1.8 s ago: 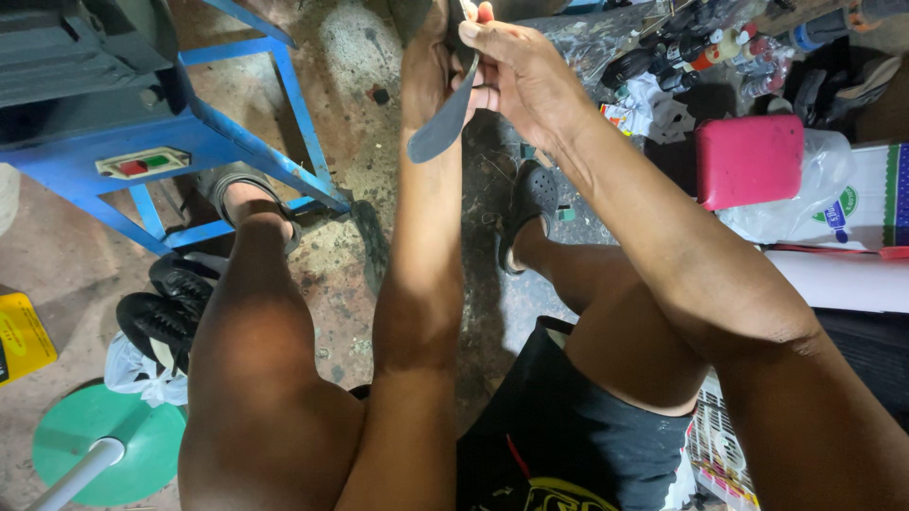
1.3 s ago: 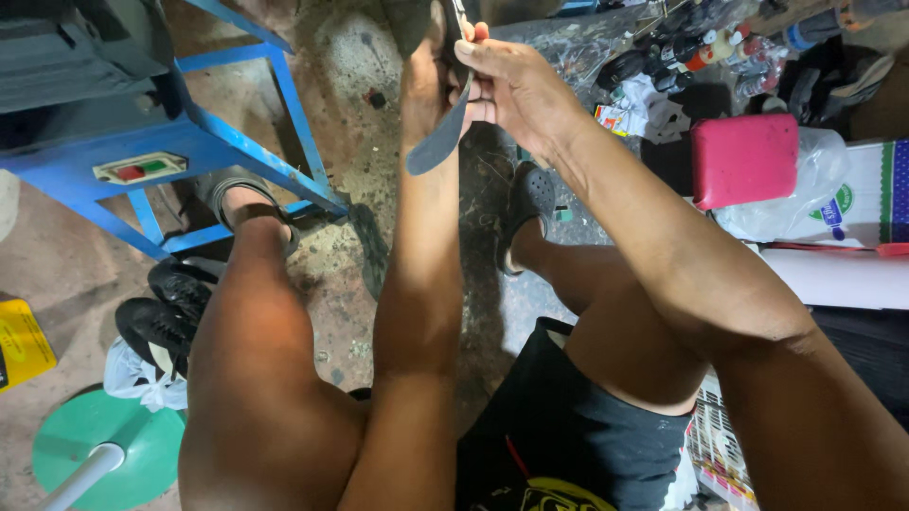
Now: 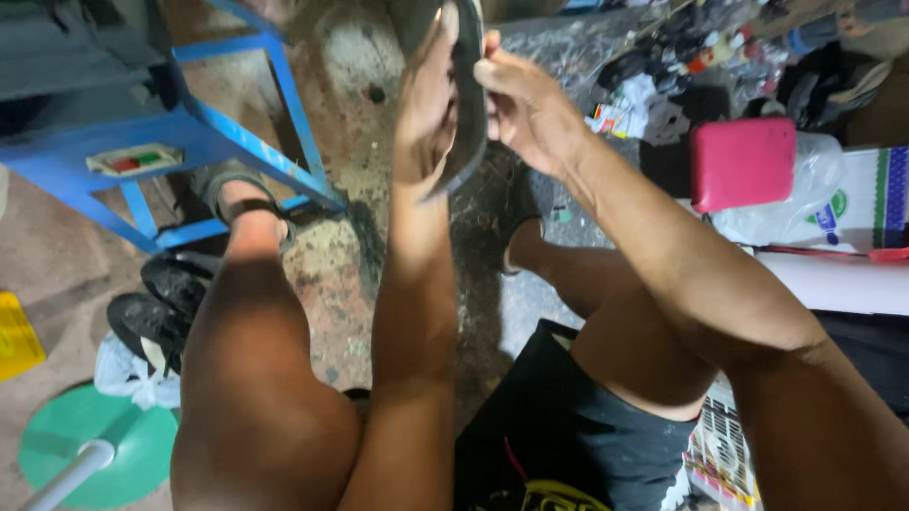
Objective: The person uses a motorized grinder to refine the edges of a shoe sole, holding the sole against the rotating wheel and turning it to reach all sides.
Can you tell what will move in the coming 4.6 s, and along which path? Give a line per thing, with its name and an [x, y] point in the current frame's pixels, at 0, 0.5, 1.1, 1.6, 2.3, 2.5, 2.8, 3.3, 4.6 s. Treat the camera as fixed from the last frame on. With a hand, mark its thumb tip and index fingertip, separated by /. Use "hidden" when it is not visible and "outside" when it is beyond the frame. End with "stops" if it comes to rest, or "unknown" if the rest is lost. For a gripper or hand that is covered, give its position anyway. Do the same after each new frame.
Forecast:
dark rubber shoe sole: [472, 97] [481, 127] [464, 110] [457, 98] [463, 117] [465, 116] [468, 114] [454, 111] [454, 80]
left hand: [442, 20]/[484, 48] [449, 40]/[479, 44] [465, 65]/[445, 20] [475, 79]/[446, 23] [476, 40]/[455, 17] [479, 36]/[459, 11] [479, 46]/[445, 8] [462, 61]/[435, 14] [449, 99]/[415, 54]
right hand: [484, 57]/[459, 63] [502, 56]/[460, 83] [477, 54]/[461, 57] [462, 34]/[446, 47] [466, 17]/[446, 34] [469, 19]/[444, 31] [470, 21]/[450, 27] [477, 22]/[463, 31] [444, 95]/[455, 101]

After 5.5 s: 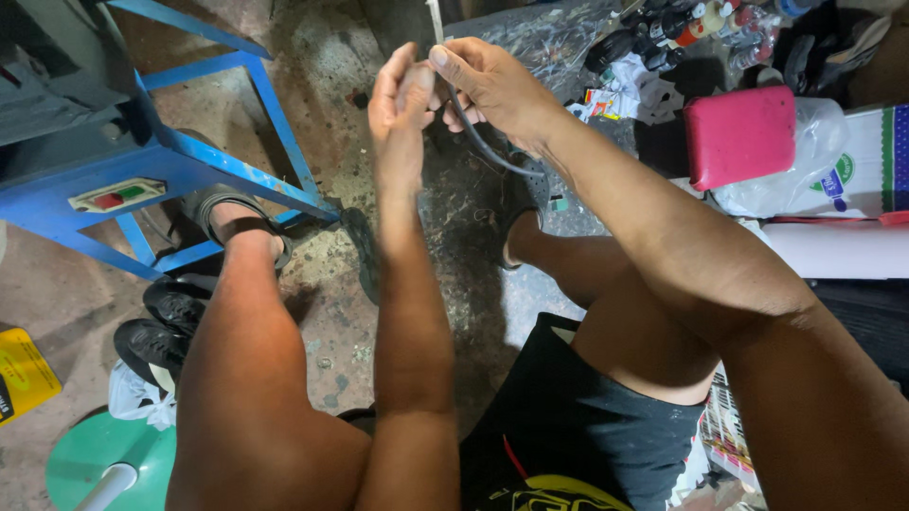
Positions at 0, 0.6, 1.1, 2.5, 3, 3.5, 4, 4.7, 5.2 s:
dark rubber shoe sole: [457, 108] [462, 94] [457, 83] [466, 76] [462, 79] [459, 91] [449, 98] [458, 76] [444, 89]
left hand: [425, 76]/[409, 42] [419, 56]/[429, 44] [401, 22]/[423, 48] [408, 0]/outside [411, 15]/[431, 10] [414, 31]/[431, 21] [421, 68]/[425, 49] [432, 65]/[423, 32] [423, 61]/[396, 22]
right hand: [436, 52]/[428, 70] [453, 41]/[432, 53] [428, 20]/[426, 22] [435, 13]/[430, 3] [438, 27]/[435, 15] [441, 46]/[436, 27] [442, 54]/[433, 65] [440, 82]/[426, 52] [445, 52]/[423, 38]

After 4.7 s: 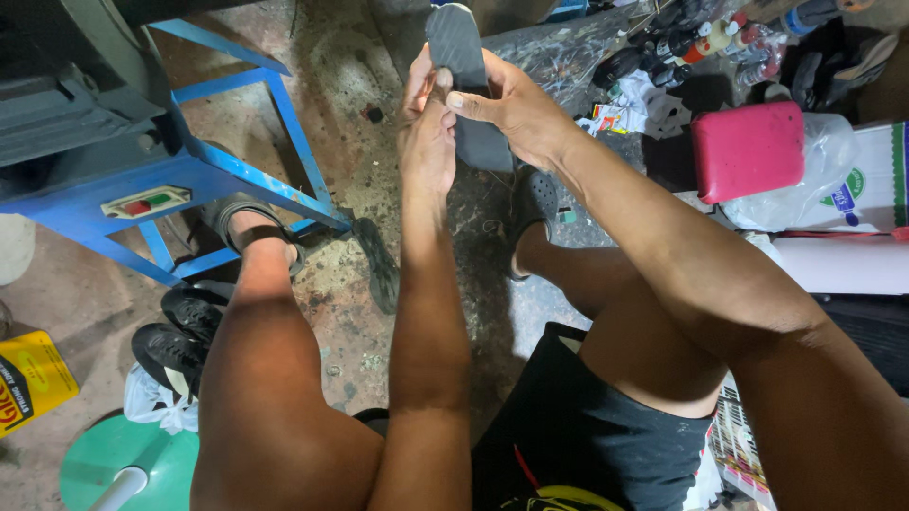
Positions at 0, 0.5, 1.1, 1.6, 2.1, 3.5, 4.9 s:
dark rubber shoe sole: [469, 88] [454, 100] [467, 104] [469, 100] [455, 82] [460, 83] [464, 99]
left hand: [443, 77]/[434, 44] [434, 74]/[408, 35] [465, 91]/[424, 48] [464, 73]/[417, 34] [468, 91]/[422, 41] [479, 111]/[407, 52] [472, 115]/[412, 78]
right hand: [451, 95]/[438, 65] [456, 65]/[435, 52] [442, 44]/[427, 63] [437, 26]/[435, 61] [444, 40]/[428, 57] [451, 95]/[447, 63] [457, 57]/[433, 39]

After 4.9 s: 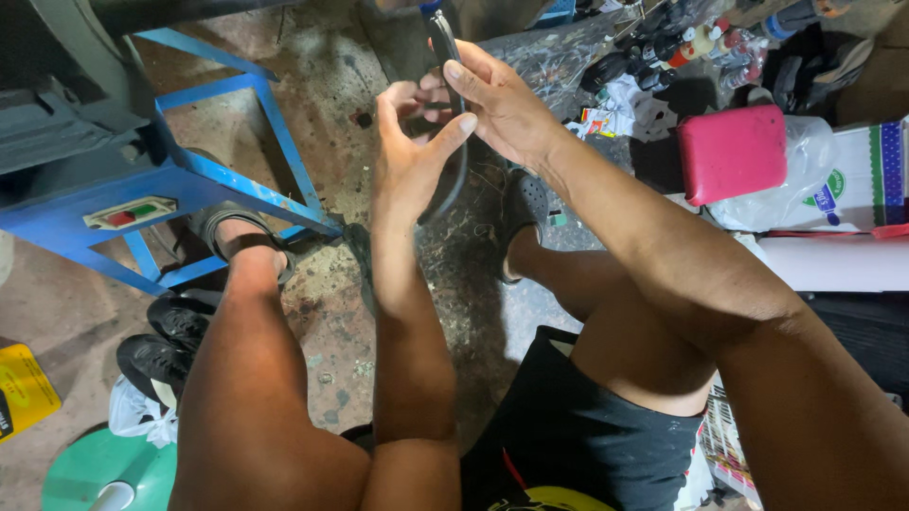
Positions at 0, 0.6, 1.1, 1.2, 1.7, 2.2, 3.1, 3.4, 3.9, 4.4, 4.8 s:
dark rubber shoe sole: [459, 108] [452, 114] [460, 109] [457, 110] [456, 90] [468, 104] [459, 103] [456, 92] [457, 80] [463, 95] [467, 106]
left hand: [467, 124]/[407, 86] [445, 83]/[409, 40] [437, 72]/[401, 39] [437, 68]/[402, 28] [429, 45]/[409, 6] [446, 63]/[415, 24] [436, 68]/[406, 28] [434, 54]/[405, 12] [430, 41]/[400, 1] [437, 54]/[403, 9] [445, 63]/[409, 17]
right hand: [452, 66]/[428, 49] [427, 62]/[417, 63] [426, 38]/[416, 48] [423, 33]/[417, 47] [426, 17]/[428, 40] [437, 31]/[431, 43] [437, 48]/[428, 49] [439, 33]/[429, 33] [434, 17]/[430, 22] [438, 40]/[425, 39] [444, 52]/[431, 44]

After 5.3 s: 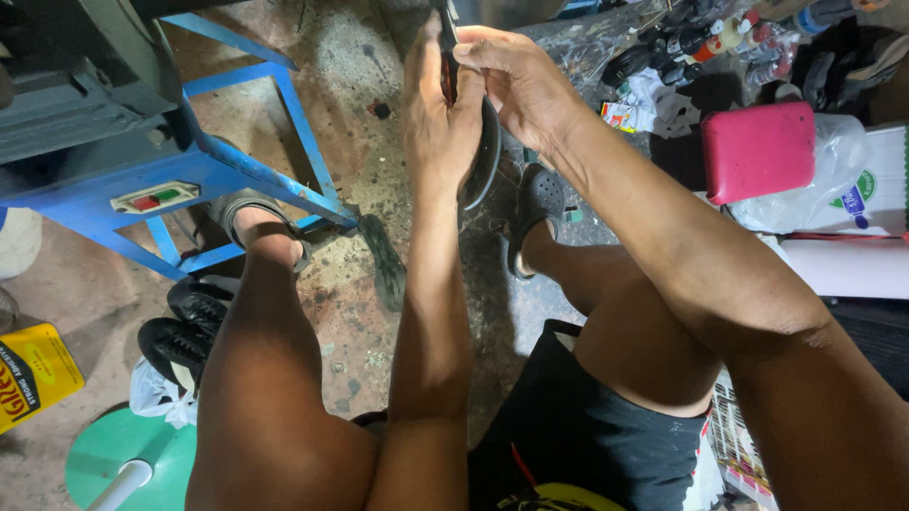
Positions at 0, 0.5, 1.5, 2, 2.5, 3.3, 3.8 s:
dark rubber shoe sole: [487, 108] [491, 122] [484, 110] [475, 80] [481, 77] [484, 96] [487, 108]
left hand: [471, 64]/[432, 18] [478, 74]/[436, 24] [465, 75]/[431, 27] [448, 36]/outside [454, 30]/outside [461, 53]/[430, 7] [466, 66]/[435, 19]
right hand: [464, 53]/[454, 38] [469, 64]/[459, 46] [467, 52]/[449, 43] [452, 9]/[444, 21] [455, 7]/[450, 14] [463, 36]/[454, 29] [466, 46]/[456, 38]

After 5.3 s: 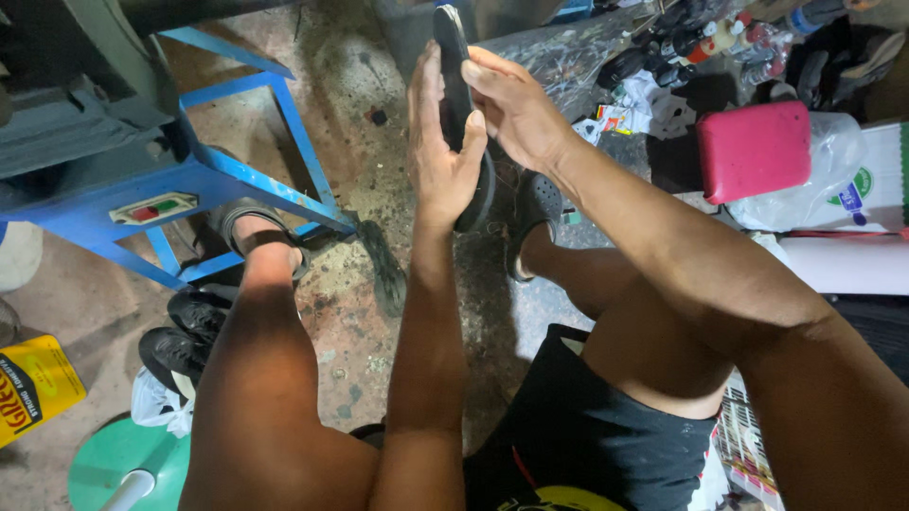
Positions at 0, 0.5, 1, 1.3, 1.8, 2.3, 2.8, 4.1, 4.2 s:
dark rubber shoe sole: [457, 111] [452, 115] [451, 102] [452, 104] [452, 104] [454, 109] [451, 87] [461, 122] [460, 121]
left hand: [486, 108]/[435, 47] [473, 102]/[429, 47] [469, 93]/[433, 34] [470, 93]/[432, 34] [470, 97]/[435, 37] [475, 98]/[439, 36] [468, 102]/[431, 41] [463, 88]/[436, 52] [458, 78]/[432, 48]
right hand: [469, 76]/[451, 56] [446, 83]/[434, 62] [445, 59]/[435, 62] [446, 63]/[434, 55] [449, 70]/[436, 52] [450, 79]/[437, 42] [461, 107]/[439, 42] [446, 60]/[435, 68] [439, 51]/[431, 66]

